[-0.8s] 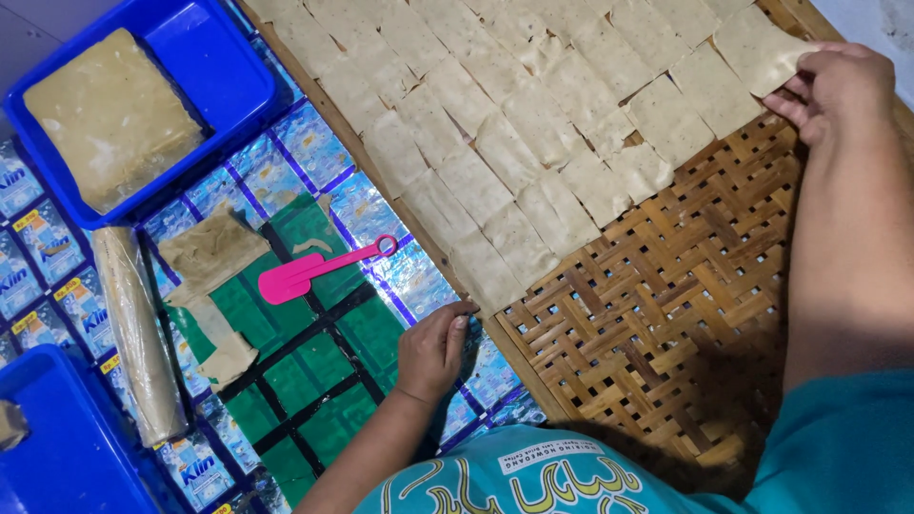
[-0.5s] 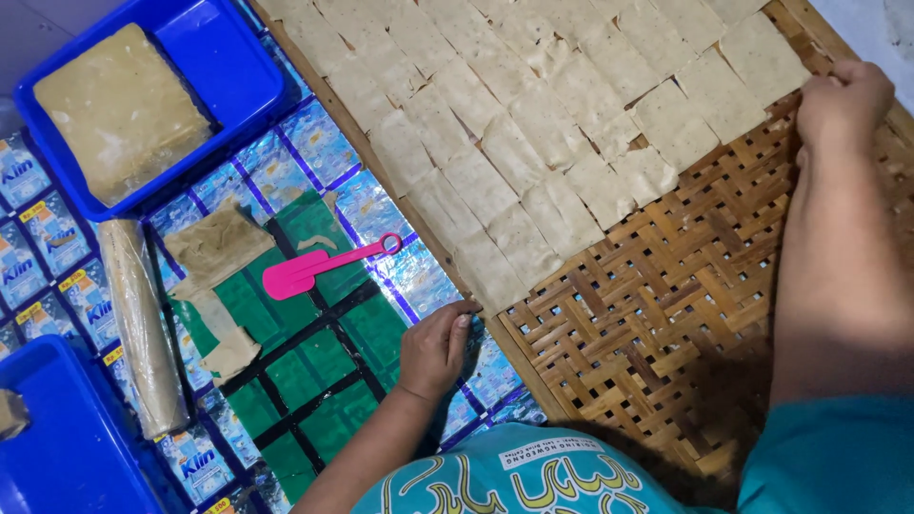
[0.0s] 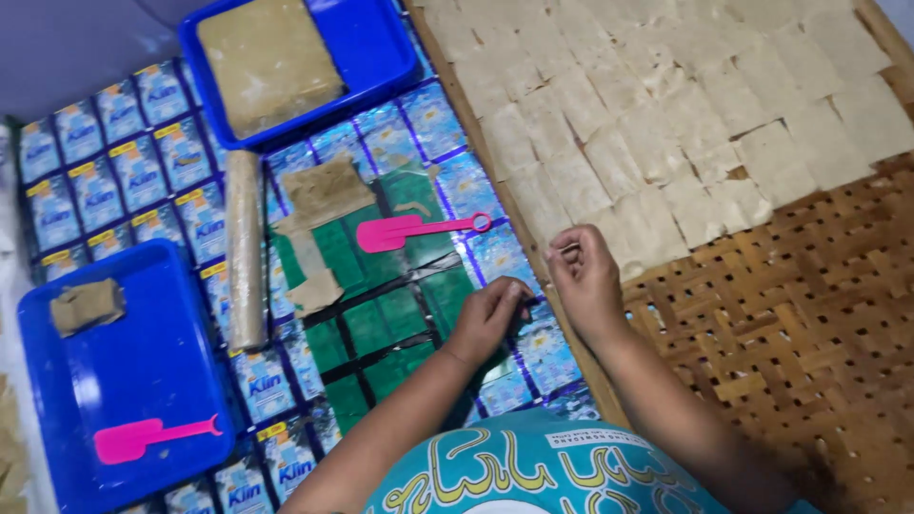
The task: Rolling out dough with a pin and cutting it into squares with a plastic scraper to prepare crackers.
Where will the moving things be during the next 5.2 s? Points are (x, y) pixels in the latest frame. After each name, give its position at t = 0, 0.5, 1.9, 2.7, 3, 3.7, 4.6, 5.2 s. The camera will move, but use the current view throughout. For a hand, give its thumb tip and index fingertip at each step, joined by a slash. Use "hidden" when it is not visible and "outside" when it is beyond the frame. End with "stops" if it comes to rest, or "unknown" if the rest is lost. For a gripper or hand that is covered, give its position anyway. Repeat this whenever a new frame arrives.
pink plastic scraper: (413, 230) (418, 225) (386, 210) (345, 137) (348, 167) (383, 228) (355, 230) (378, 198)
plastic-wrapped rolling pin: (246, 248) (246, 248) (238, 213) (262, 227) stops
folded piece of dough: (326, 190) (326, 190) (326, 190) (326, 190) (314, 198) (342, 210) (334, 197) (334, 197)
left hand: (516, 289)/(531, 297) (307, 309)/(286, 286) (284, 286)/(236, 256) (275, 287)/(227, 264) (280, 289)/(229, 266) (299, 298)/(239, 265) (288, 294)/(243, 269) (285, 295)/(240, 271)
right hand: (552, 253)/(558, 248) (451, 237)/(424, 221) (418, 233)/(382, 213) (366, 139)/(349, 135) (378, 163)/(354, 165) (387, 230)/(410, 232) (358, 241)/(378, 242) (402, 222)/(369, 194)

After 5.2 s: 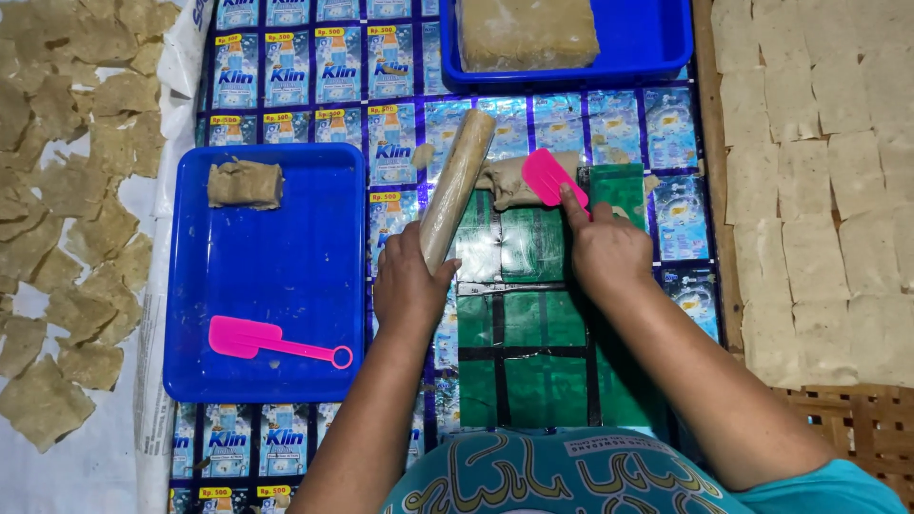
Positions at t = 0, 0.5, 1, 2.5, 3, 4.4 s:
pink plastic scraper: (568, 196) (517, 282) (514, 325) stops
plastic-wrapped rolling pin: (453, 193) (438, 183) (542, 194) (535, 200) (530, 221) (525, 218)
left hand: (455, 267)/(418, 227) (446, 262)/(407, 229) (511, 234)/(516, 183) (494, 160)/(482, 163) (492, 203)/(482, 168) (478, 192)/(462, 150)
right hand: (589, 230)/(564, 190) (555, 307)/(512, 276) (575, 171)/(593, 166) (585, 161)/(591, 150) (564, 205)/(586, 157) (565, 190)/(582, 144)

